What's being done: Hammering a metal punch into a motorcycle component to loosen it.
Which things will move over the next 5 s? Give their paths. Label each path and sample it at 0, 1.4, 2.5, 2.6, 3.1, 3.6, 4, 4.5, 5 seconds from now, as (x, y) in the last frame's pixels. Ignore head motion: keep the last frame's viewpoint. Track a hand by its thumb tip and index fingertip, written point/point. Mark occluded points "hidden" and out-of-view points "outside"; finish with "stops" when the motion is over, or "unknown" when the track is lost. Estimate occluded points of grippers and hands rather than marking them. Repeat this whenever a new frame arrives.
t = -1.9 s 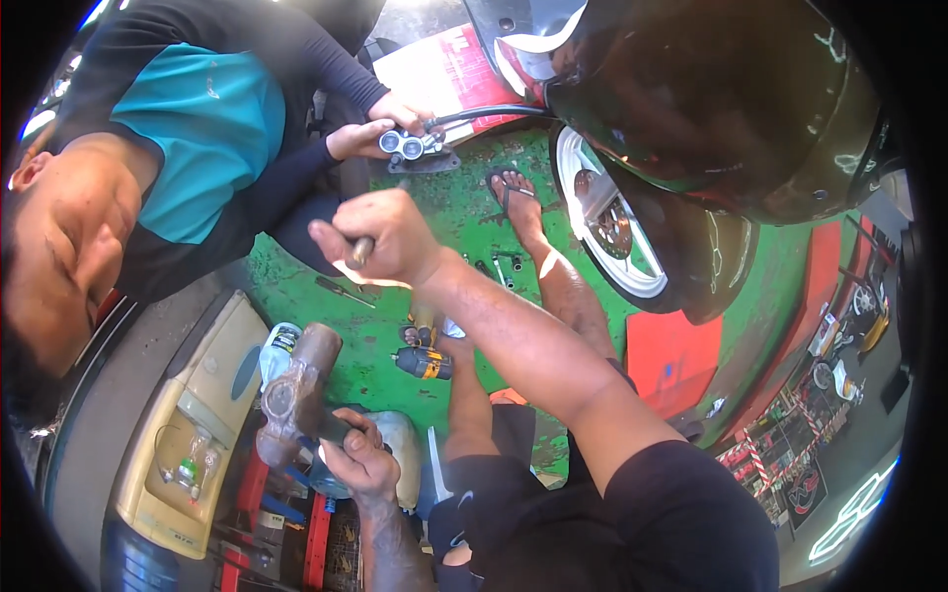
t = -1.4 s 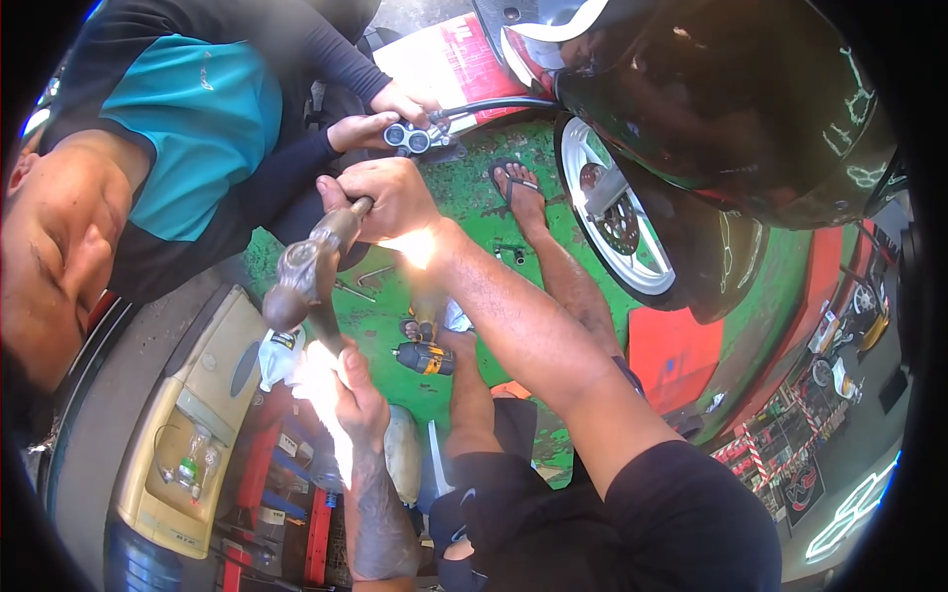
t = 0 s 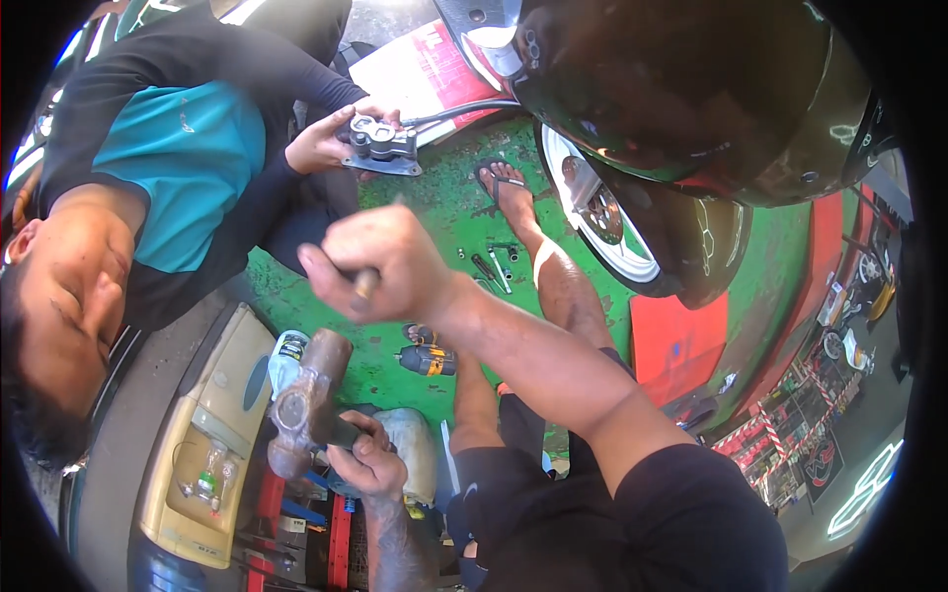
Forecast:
ball-peen hammer with green handle: (318, 417) (409, 387) (411, 360) (412, 365) (406, 379) (407, 374) (378, 383) (354, 370) (337, 318)
steel punch rod: (372, 268) (480, 322) (473, 189) (478, 198) (480, 215) (450, 286) (419, 246) (398, 221) (407, 199)
left hand: (354, 436)/(364, 422) (419, 418)/(423, 415) (421, 404)/(426, 404) (422, 407)/(427, 407) (417, 416)/(418, 413) (417, 414)/(422, 414) (399, 419)/(407, 413) (376, 406)/(386, 400) (358, 367)/(358, 366)
right hand: (307, 255)/(356, 275) (455, 292)/(455, 301) (453, 188)/(447, 167) (458, 195)/(447, 157) (457, 216)/(448, 174) (420, 286)/(435, 285) (367, 240)/(395, 253) (356, 202)/(382, 222) (360, 179)/(379, 204)

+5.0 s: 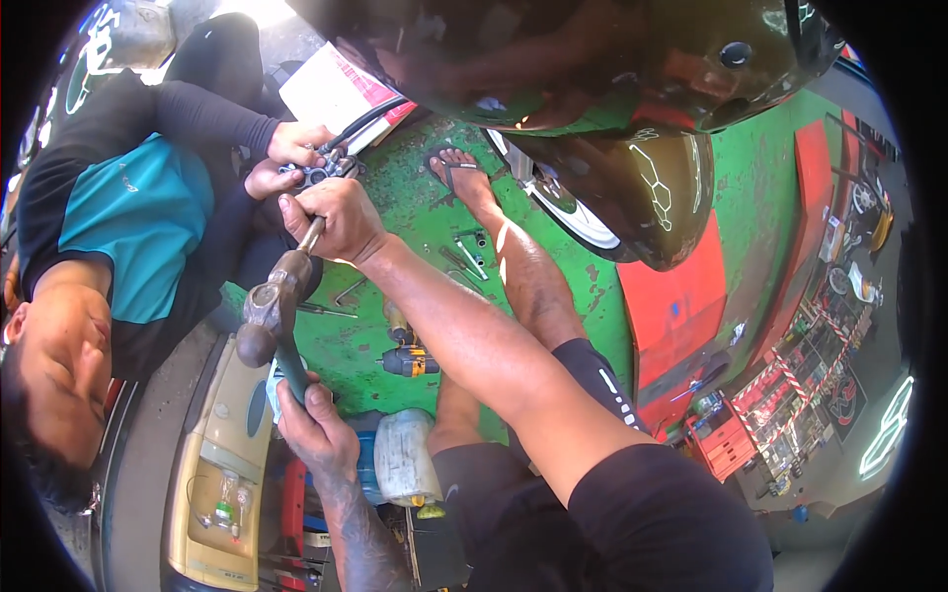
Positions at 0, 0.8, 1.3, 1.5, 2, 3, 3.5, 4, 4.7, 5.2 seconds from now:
ball-peen hammer with green handle: (283, 340) (285, 569) (283, 462) (285, 442) (277, 414) (283, 465) (289, 399) (270, 335) (266, 493) (266, 414)
steel punch rod: (327, 213) (321, 218) (326, 300) (300, 278) (280, 252) (307, 312) (311, 242) (310, 219) (329, 267) (275, 256)
left hand: (306, 385)/(313, 382) (291, 588)/(286, 543) (317, 476)/(323, 463) (319, 455)/(326, 442) (310, 435)/(314, 420) (315, 468)/(323, 452) (319, 424)/(329, 415) (297, 375)/(299, 368) (307, 484)/(312, 462) (299, 431)/(302, 418)
right hand: (277, 206)/(304, 224) (278, 205)/(305, 222) (280, 315)/(308, 323) (254, 286)/(285, 295) (238, 262)/(267, 269) (272, 329)/(297, 335) (262, 244)/(295, 255) (262, 215)/(291, 232) (280, 291)/(314, 300) (231, 274)/(261, 280)

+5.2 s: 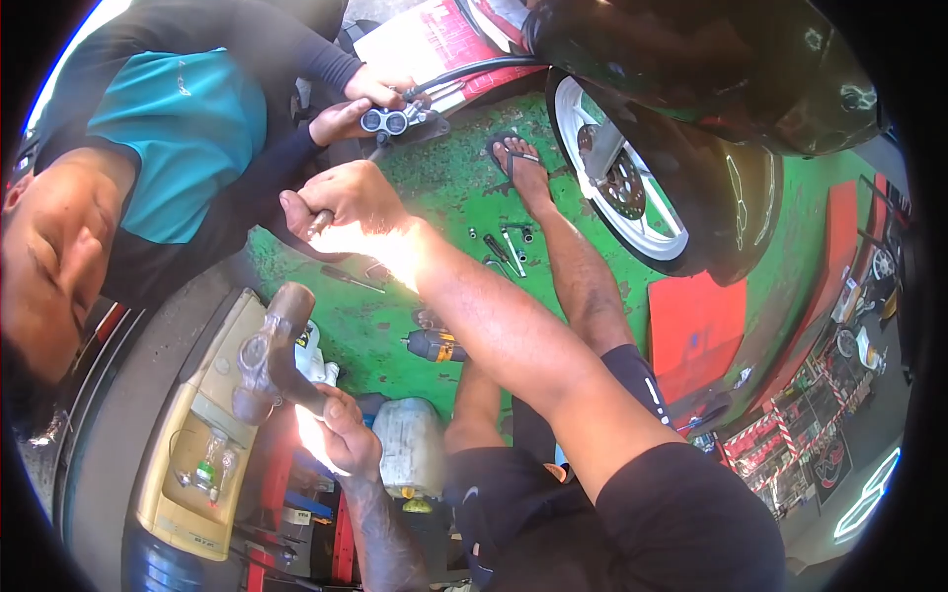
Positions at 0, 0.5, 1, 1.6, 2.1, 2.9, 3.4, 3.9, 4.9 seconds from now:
ball-peen hammer with green handle: (287, 374) (285, 310) (240, 379) (277, 428) (306, 383) (330, 281) (323, 291) (291, 398) (270, 334)
steel punch rod: (344, 194) (340, 190) (339, 192) (357, 255) (397, 161) (407, 145) (407, 148) (357, 221) (324, 182)
left hand: (325, 399)/(328, 386) (325, 350)/(323, 348) (285, 412)/(294, 396) (321, 440)/(330, 425) (345, 406)/(356, 396) (358, 335)/(356, 329) (348, 335)/(346, 346) (337, 427)/(341, 416) (308, 364)/(312, 365)
right hand: (287, 202)/(319, 218) (282, 201)/(305, 213) (288, 192)/(315, 210) (310, 279)/(343, 287) (331, 157)/(368, 181) (351, 135)/(381, 156) (370, 134)/(395, 157) (301, 234)/(343, 242) (268, 189)/(304, 201)

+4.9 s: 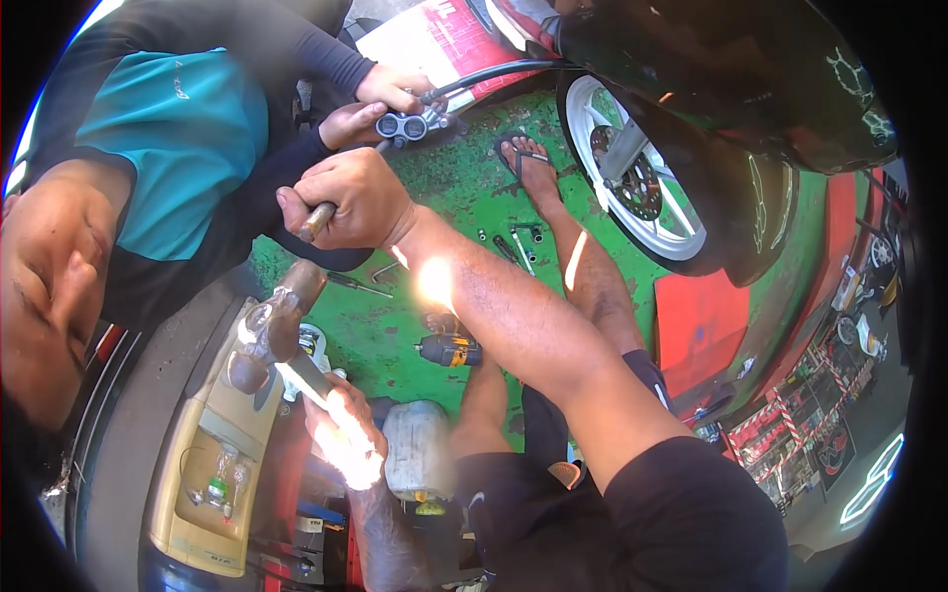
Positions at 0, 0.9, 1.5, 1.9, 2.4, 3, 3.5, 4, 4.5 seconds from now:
ball-peen hammer with green handle: (289, 352) (288, 320) (276, 364) (292, 431) (288, 402) (295, 342) (277, 454) (345, 398) (383, 401)
steel punch rod: (344, 191) (351, 188) (369, 204) (359, 229) (353, 201) (356, 197) (380, 235) (438, 217) (497, 255)
left hand: (332, 383)/(334, 382) (331, 361)/(336, 359) (339, 375)/(346, 377) (341, 442)/(348, 427) (347, 430)/(348, 412) (318, 379)/(336, 376) (341, 433)/(343, 415) (390, 424)/(389, 409) (413, 424)/(410, 415)
right hand: (284, 200)/(322, 213) (290, 203)/(324, 212) (317, 207)/(351, 221) (302, 250)/(338, 256) (294, 205)/(330, 218) (300, 207)/(329, 215) (330, 262)/(360, 267) (371, 221)/(412, 244) (452, 242)/(477, 275)

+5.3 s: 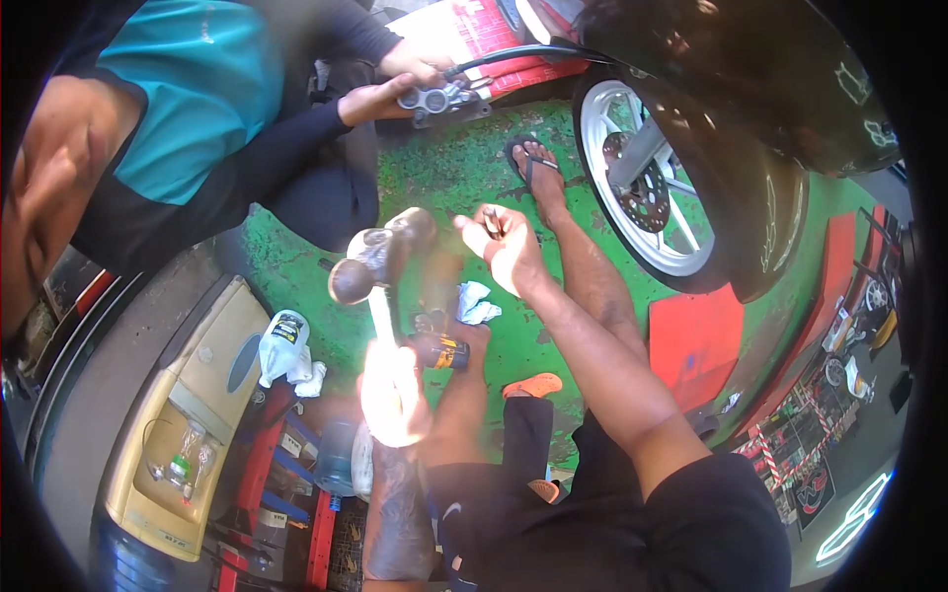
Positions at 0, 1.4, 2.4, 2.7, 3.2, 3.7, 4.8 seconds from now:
ball-peen hammer with green handle: (379, 293) (346, 321) (294, 375) (320, 340) (364, 271) (318, 313) (267, 335)
steel punch rod: (493, 229) (449, 148) (452, 173) (465, 147) (462, 126) (462, 125) (363, 154)
left hand: (399, 349)/(402, 346) (383, 356)/(372, 343) (351, 399)/(351, 386) (372, 371)/(368, 358) (383, 317)/(380, 319) (363, 358)/(350, 327) (311, 369)/(318, 364)
right hand: (454, 218)/(476, 238) (384, 148)/(423, 169) (381, 199)/(422, 213) (398, 150)/(436, 174) (397, 116)/(437, 145) (398, 115)/(440, 142) (299, 168)/(340, 177)

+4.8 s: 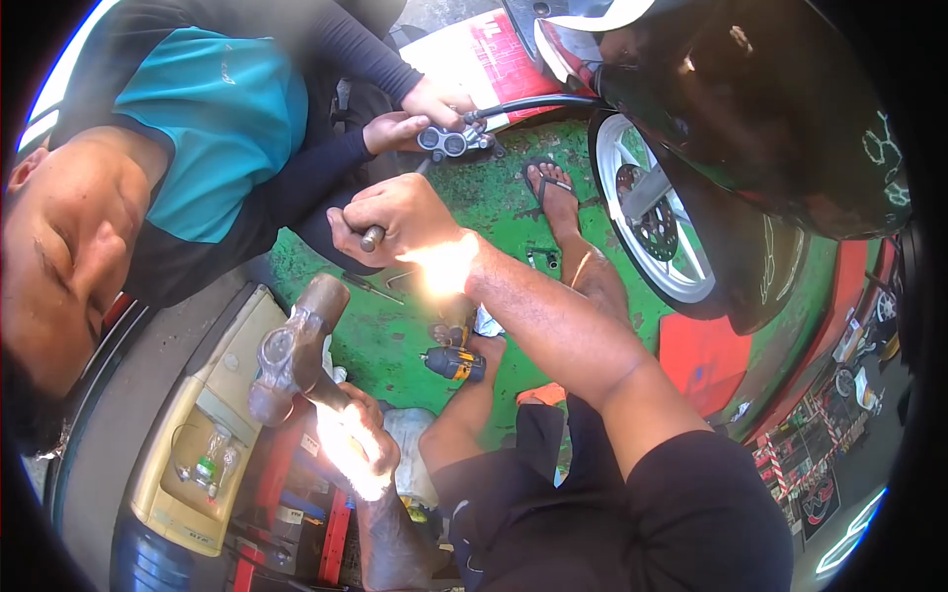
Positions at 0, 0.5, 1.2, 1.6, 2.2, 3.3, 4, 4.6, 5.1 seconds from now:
ball-peen hammer with green handle: (308, 370) (331, 324) (336, 308) (286, 475) (302, 384) (251, 477) (344, 378) (354, 352) (373, 537)
steel punch rod: (391, 210) (389, 208) (388, 208) (390, 212) (399, 226) (379, 260) (495, 221) (478, 200) (482, 194)
left hand: (350, 401)/(353, 393) (355, 359)/(365, 365) (359, 354)/(362, 353) (300, 433)/(300, 399) (337, 408)/(352, 403) (310, 474)/(320, 444) (391, 412)/(386, 397) (401, 399)/(383, 374) (408, 559)/(387, 487)
right hand: (332, 224)/(370, 232) (339, 223)/(362, 224) (333, 221)/(359, 226) (339, 215)/(370, 228) (342, 239)/(376, 248) (337, 309)/(359, 305) (420, 233)/(465, 253) (411, 206)/(443, 226) (412, 202)/(444, 222)

